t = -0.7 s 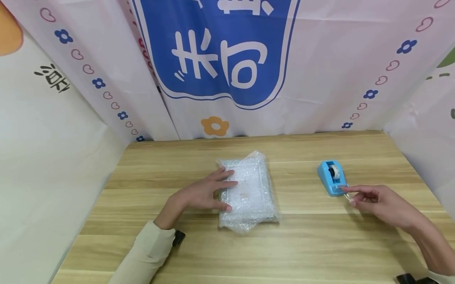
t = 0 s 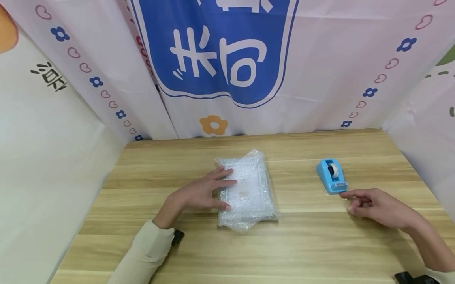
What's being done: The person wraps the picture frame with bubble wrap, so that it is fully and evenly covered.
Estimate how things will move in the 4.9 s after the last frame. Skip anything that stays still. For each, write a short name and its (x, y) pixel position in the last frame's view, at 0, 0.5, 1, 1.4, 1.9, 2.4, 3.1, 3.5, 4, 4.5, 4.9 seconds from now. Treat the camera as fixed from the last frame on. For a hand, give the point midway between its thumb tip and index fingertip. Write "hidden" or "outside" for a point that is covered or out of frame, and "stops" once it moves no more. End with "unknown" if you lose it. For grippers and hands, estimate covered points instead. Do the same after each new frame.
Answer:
strip of clear tape: (347, 203) (335, 199) (321, 189) (309, 187) (292, 182) (277, 177) (259, 181) (253, 183) (245, 187) (240, 188) (240, 189)
right hand: (337, 202) (330, 198) (313, 187) (300, 184) (283, 181) (271, 178) (253, 181) (247, 183) (238, 187) (234, 188) (233, 189)

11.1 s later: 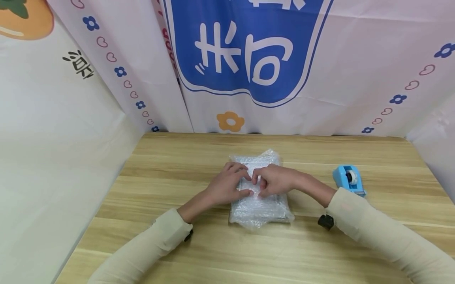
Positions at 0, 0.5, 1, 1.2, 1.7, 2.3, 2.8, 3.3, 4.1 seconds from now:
right hand: (251, 191) (253, 187) (259, 176) (262, 177) (254, 184) (253, 185) (256, 185) stops

